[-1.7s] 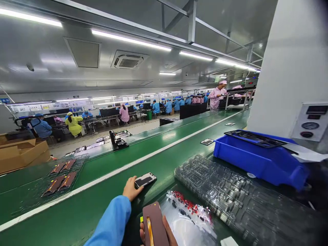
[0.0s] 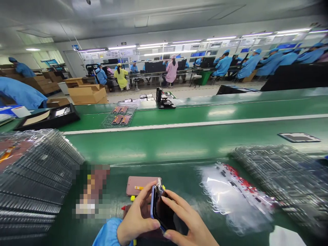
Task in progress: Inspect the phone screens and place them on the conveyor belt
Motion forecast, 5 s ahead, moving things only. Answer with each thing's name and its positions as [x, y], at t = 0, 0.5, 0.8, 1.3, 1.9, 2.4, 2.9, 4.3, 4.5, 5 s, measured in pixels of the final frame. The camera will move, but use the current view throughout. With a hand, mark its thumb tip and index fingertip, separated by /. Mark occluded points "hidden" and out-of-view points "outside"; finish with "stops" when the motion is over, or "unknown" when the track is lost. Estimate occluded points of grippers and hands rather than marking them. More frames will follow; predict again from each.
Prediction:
phone screen with pinkish-brown back: [167, 213] [167, 214] [168, 216] [169, 215] [176, 214] [180, 214] [178, 204] [163, 176] [162, 177] [142, 178]
blue-edged phone frame: [154, 206] [155, 207] [156, 208] [156, 208] [159, 209] [161, 210] [170, 207] [163, 177] [162, 177] [142, 177]
left hand: [158, 228]/[158, 183] [158, 229]/[158, 183] [159, 233]/[159, 185] [160, 233]/[158, 186] [161, 239]/[159, 188] [159, 241]/[158, 188] [146, 188]/[152, 175] [159, 202]/[153, 213] [161, 208]/[158, 221] [140, 157]/[142, 155]
right hand: [166, 234]/[163, 199] [166, 238]/[163, 200] [166, 240]/[163, 201] [165, 243]/[162, 203] [168, 245]/[163, 206] outside/[161, 206] [166, 228]/[167, 187] [177, 200]/[168, 192] [176, 200]/[167, 194] [164, 194]/[159, 185]

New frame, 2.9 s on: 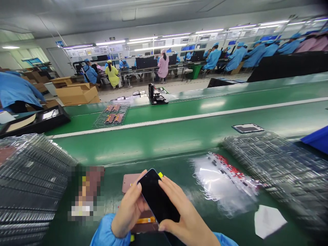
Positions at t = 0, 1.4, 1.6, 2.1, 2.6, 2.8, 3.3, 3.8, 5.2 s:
phone screen with pinkish-brown back: [159, 202] [150, 174] [149, 175] [128, 178] [124, 152] [110, 153] stops
blue-edged phone frame: [157, 204] [150, 174] [149, 175] [128, 178] [124, 152] [110, 153] stops
phone screen with pinkish-brown back: [143, 221] [143, 221] [143, 221] [143, 221] [138, 224] [139, 213] [150, 211] [158, 211] [159, 189]
clear protective film with red tab: hidden hidden hidden hidden hidden hidden [155, 207] [156, 207] [187, 210]
left hand: [140, 186]/[145, 172] [152, 199]/[148, 209] [155, 204]/[153, 216] [133, 155]/[136, 153] [122, 144]/[119, 140] [123, 160]/[121, 157] [152, 191]/[157, 190] [155, 193]/[159, 191] [152, 167]/[152, 172]
right hand: [160, 223]/[160, 182] [170, 194]/[162, 187] [169, 194]/[161, 189] [158, 190]/[153, 181] [147, 241]/[144, 219] [157, 218]/[149, 206] [165, 190]/[161, 177] [166, 196]/[158, 193] outside/[191, 242]

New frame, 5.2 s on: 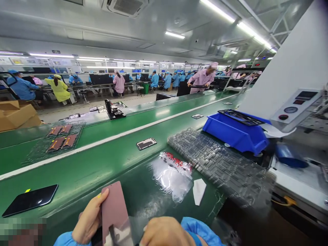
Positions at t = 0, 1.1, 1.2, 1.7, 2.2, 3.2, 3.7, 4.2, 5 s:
phone screen with pinkish-brown back: [116, 217] [153, 177] [156, 175] [156, 175] [142, 202] [116, 241] [116, 241] [116, 241] [117, 244]
blue-edged phone frame: [147, 143] [147, 143] [136, 146] [117, 153] [80, 245] outside outside outside outside
left hand: [113, 192]/[114, 197] [140, 154]/[143, 159] [139, 154]/[136, 150] [116, 151]/[110, 145] outside/[92, 203] outside/[108, 209] outside/[110, 208] outside/[109, 208] outside/[109, 216]
right hand: outside [159, 166]/[140, 177] [161, 163]/[144, 170] [158, 164]/[146, 166] [151, 211]/[142, 182] outside/[119, 227] outside/[119, 228] outside/[117, 229] outside/[115, 237]

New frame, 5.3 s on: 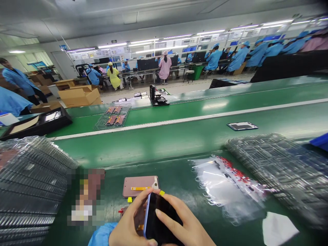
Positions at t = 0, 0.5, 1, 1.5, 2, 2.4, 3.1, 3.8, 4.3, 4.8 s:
phone screen with pinkish-brown back: [162, 220] [164, 217] [154, 210] [151, 205] [152, 188] [161, 179] [162, 180] [154, 186] [118, 219] [130, 214]
blue-edged phone frame: [147, 216] [149, 211] [154, 210] [151, 205] [152, 188] [161, 179] [162, 180] [154, 186] [118, 219] [130, 214]
left hand: outside/[152, 192] outside/[152, 188] [139, 177]/[149, 177] [139, 176]/[151, 177] [148, 187]/[156, 182] [159, 205]/[155, 215] [158, 202]/[155, 215] [152, 201]/[156, 204] [128, 180]/[138, 181] [129, 177]/[140, 176]
right hand: outside/[157, 212] outside/[156, 208] [172, 200]/[164, 210] [169, 208]/[175, 219] [172, 205]/[164, 200] [176, 202]/[166, 193] [178, 198]/[167, 190] [176, 203]/[167, 202] unknown

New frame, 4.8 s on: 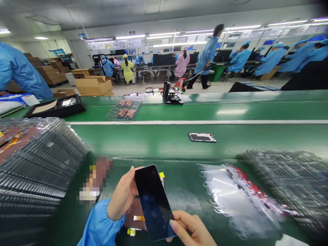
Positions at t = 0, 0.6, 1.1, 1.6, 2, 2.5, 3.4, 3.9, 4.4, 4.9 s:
phone screen with pinkish-brown back: [155, 202] [134, 141] [119, 141] stops
blue-edged phone frame: [155, 202] [134, 141] [119, 141] stops
phone screen with pinkish-brown back: [136, 216] [142, 215] [161, 182] [173, 212] [172, 211] [175, 223] [171, 196] [171, 181] [208, 195] [205, 183]
blue-edged phone frame: [202, 137] [202, 137] [202, 137] [202, 137] [202, 137] [202, 137] [202, 137] [202, 137] [202, 137] [145, 134]
clear protective film with red tab: hidden [142, 214] [160, 182] [171, 210] [169, 209] [173, 221] [212, 230] [235, 190] hidden hidden
left hand: [138, 168]/[148, 169] [129, 132]/[127, 131] [144, 169]/[142, 162] [169, 192]/[174, 186] [170, 191]/[173, 186] [176, 204]/[181, 199] [167, 165]/[166, 171] [164, 159]/[165, 160] [194, 162]/[194, 174] [143, 135]/[140, 126]

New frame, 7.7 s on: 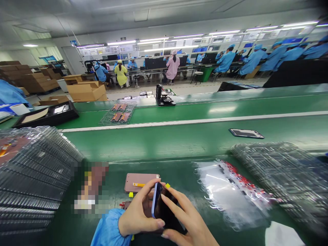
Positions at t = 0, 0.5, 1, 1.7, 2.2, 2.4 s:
phone screen with pinkish-brown back: [168, 210] [169, 213] [170, 213] [166, 207] [162, 203] [167, 187]
blue-edged phone frame: [155, 203] [156, 204] [156, 205] [165, 207] [162, 202] [167, 186]
left hand: [163, 229]/[161, 182] [164, 234]/[162, 183] [164, 238]/[160, 184] [148, 182]/[158, 177] [143, 172]/[155, 176] [157, 189]/[164, 185]
right hand: [165, 232]/[162, 198] [167, 234]/[162, 199] [166, 236]/[162, 200] [168, 221]/[172, 183] [173, 203]/[177, 215] [179, 193]/[174, 198]

